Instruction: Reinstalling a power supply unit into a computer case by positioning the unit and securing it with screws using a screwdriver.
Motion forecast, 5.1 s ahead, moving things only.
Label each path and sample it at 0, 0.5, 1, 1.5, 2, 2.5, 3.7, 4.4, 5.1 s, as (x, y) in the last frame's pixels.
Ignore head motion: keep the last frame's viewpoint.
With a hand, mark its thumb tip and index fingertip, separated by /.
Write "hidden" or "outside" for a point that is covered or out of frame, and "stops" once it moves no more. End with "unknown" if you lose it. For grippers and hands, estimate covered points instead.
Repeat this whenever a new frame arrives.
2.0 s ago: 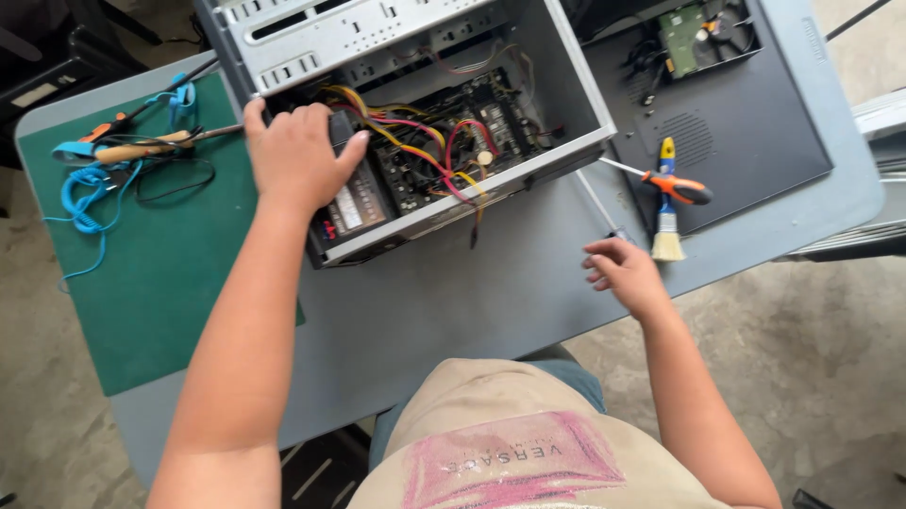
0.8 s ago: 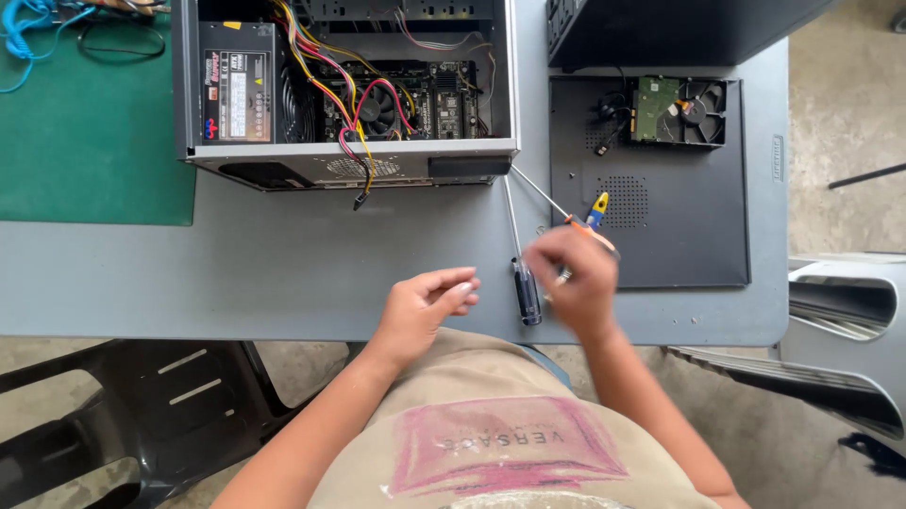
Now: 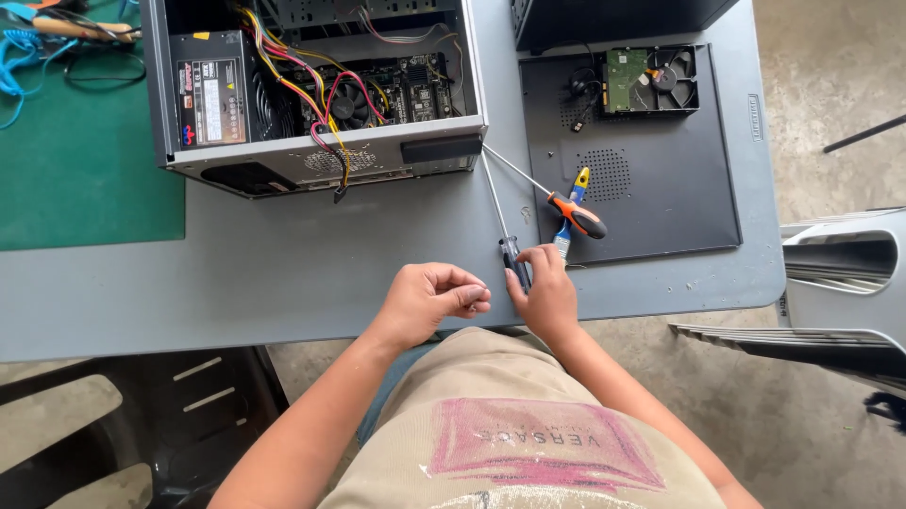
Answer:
black-handled screwdriver: (507, 240) (523, 251) (616, 343) (595, 340) (577, 336) (593, 324) (548, 310) (331, 246) (313, 212)
small metal screw: hidden hidden (453, 309) (430, 322) (402, 321) hidden (435, 268) (396, 216) (375, 180)
left hand: (482, 285)/(485, 282) (466, 280)/(477, 247) (447, 307)/(479, 234) (420, 325)/(456, 243) (388, 315)/(445, 255) (386, 303)/(496, 263) (377, 287)/(424, 179) (257, 53)/(212, 32) (238, 100)/(244, 37)
right hand: (509, 271)/(521, 260) (533, 290)/(545, 269) (638, 377)/(642, 348) (624, 373)/(622, 342) (605, 368)/(605, 334) (624, 343)/(624, 312) (558, 337)/(562, 317) (238, 238)/(241, 229) (206, 184)/(211, 183)

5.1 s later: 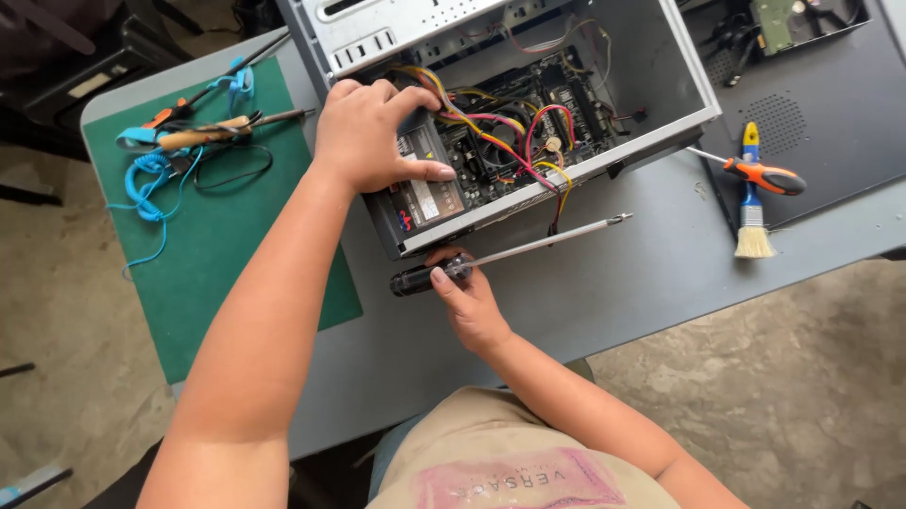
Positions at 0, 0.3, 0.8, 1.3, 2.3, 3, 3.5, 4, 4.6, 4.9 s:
black-handled screwdriver: (493, 257) (497, 261) (532, 315) (523, 312) (515, 328) (526, 323) (535, 323) (522, 327) stops
small metal screw: (626, 216) (629, 223) (480, 243) (471, 241) stops
left hand: (454, 176)/(434, 107) (455, 173)/(419, 116) (453, 166)/(422, 112) (454, 164)/(424, 112) (440, 138)/(420, 116) (442, 137)/(420, 120) (443, 140)/(420, 122) (438, 132)/(418, 104) (426, 126)/(418, 104) (426, 126)/(417, 105)
right hand: (438, 270)/(432, 265) (441, 277)/(435, 273) (546, 358)/(558, 337) (538, 347)/(546, 332) (524, 379)/(533, 359) (551, 380)/(561, 370) (566, 363)/(564, 368) (560, 374)/(552, 379) (563, 375)/(556, 371) (568, 366)/(542, 383)

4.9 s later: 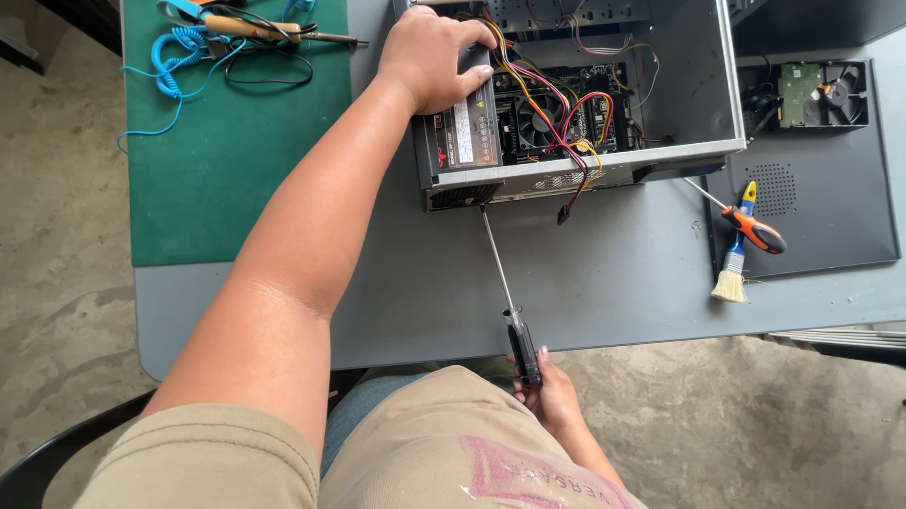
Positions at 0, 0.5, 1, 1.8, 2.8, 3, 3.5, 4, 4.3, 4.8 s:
left hand: (493, 71)/(488, 50) (499, 70)/(491, 47) (501, 74)/(470, 49) (499, 64)/(473, 45) (499, 92)/(472, 49) (480, 114)/(485, 42) (495, 114)/(475, 45) (497, 114)/(474, 48) (496, 115)/(472, 50) (499, 107)/(475, 45)
right hand: (546, 347)/(515, 360) (530, 352)/(528, 354) (516, 361)/(522, 349) (533, 345)/(510, 363) (531, 343)/(508, 348) (525, 348)/(550, 337) (524, 330)/(505, 349) (527, 330)/(502, 355) (508, 340)/(512, 348) (541, 322)/(532, 354)

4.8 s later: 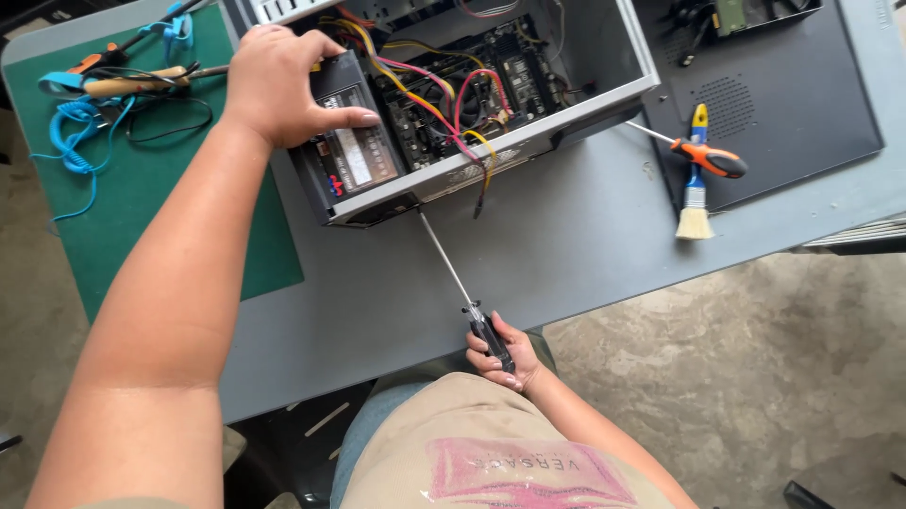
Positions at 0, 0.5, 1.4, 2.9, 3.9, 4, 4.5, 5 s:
black-handled screwdriver: (467, 297) (728, 233) (721, 219) (547, 325) (529, 373) (527, 369) (499, 315) (492, 313)
small metal screw: hidden hidden (675, 82) (387, 209) (335, 291) (343, 288) (417, 212) (408, 207)
left hand: (375, 118)/(334, 57) (360, 52)/(354, 22) (510, 211)/(525, 196) (385, 234)/(386, 198) (343, 300)/(335, 285) (349, 302)/(344, 285) (379, 131)/(328, 47) (379, 133)/(336, 58)
right hand: (493, 315)/(489, 350) (736, 288)/(739, 257) (744, 296)/(747, 256) (593, 418)/(595, 349) (577, 442)/(583, 396) (572, 438)/(579, 392) (523, 376)/(531, 331) (512, 371)/(523, 330)

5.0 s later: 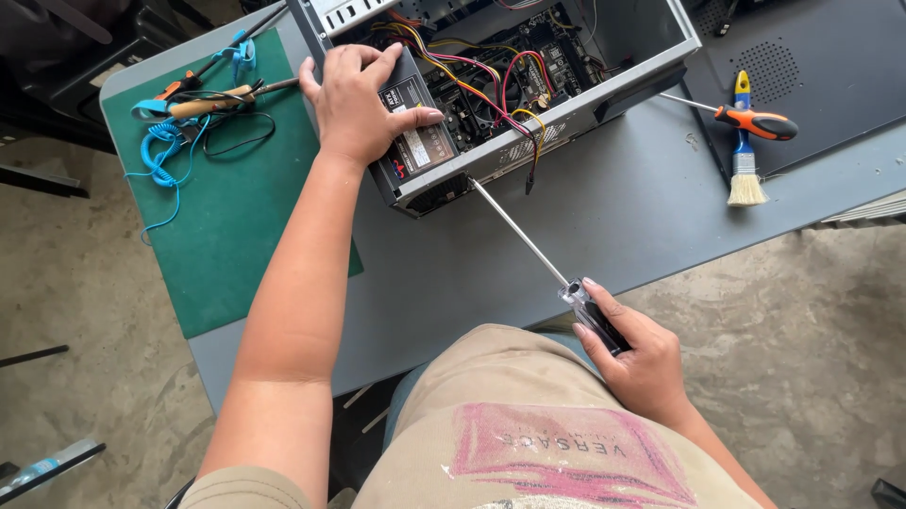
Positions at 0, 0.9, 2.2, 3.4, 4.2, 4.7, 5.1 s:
black-handled screwdriver: (558, 274) (564, 282) (581, 326) (569, 286) (566, 283) stops
power supply unit: (412, 119) (419, 126) (392, 132) (424, 121) (432, 117) stops
small metal screw: (471, 180) (483, 184) (452, 244) (486, 181) stops
left hand: (440, 115)/(399, 51) (433, 89)/(407, 52) (460, 255)/(450, 237) (434, 117)/(392, 53) (441, 77)/(399, 55) stops
right hand: (582, 329)/(591, 287) (589, 333)/(599, 297) (621, 383)/(637, 344) (595, 347)/(606, 308) (590, 335)/(602, 301) (585, 328)/(596, 294) (587, 325)/(598, 292)

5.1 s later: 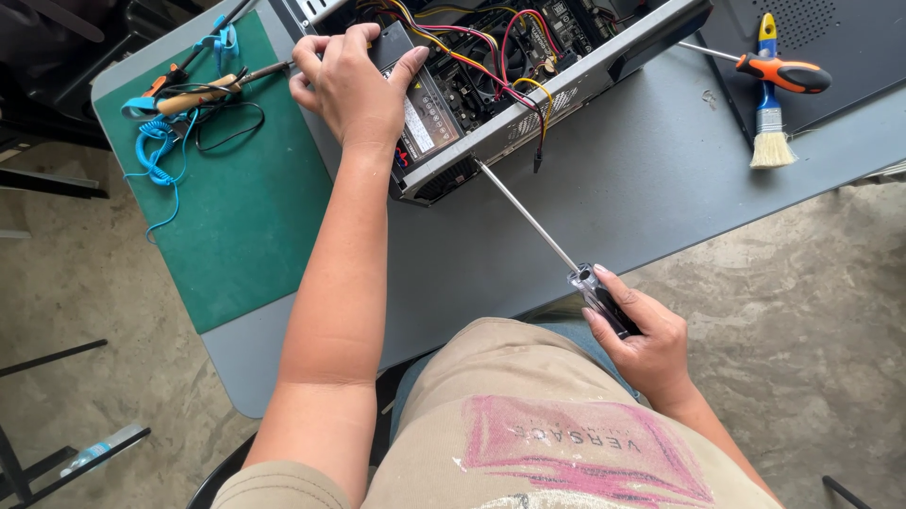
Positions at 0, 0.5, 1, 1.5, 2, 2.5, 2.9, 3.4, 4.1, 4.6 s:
black-handled screwdriver: (566, 259) (565, 260) (581, 262) (573, 264) (576, 266) (583, 270) (590, 260) (585, 264) (580, 260) (572, 260)
power supply unit: (415, 98) (416, 98) (415, 100) (412, 102) (408, 106) (404, 109) (403, 113) (402, 109) (402, 104) (400, 101)
left hand: (424, 52)/(378, 36) (425, 52)/(380, 37) (425, 50)/(379, 35) (367, 57)/(380, 37) (402, 51)/(380, 39) (394, 45)/(377, 47) (373, 40)/(373, 49) (379, 43)/(376, 51) stops
right hand: (591, 309)/(601, 274) (590, 310)/(600, 274) (624, 309)/(627, 296) (638, 313)/(619, 302) (600, 341)/(628, 310) (605, 335)/(627, 317) (620, 320)/(657, 299) (620, 323)/(648, 310) (649, 302)/(628, 315) (615, 321)/(624, 309)

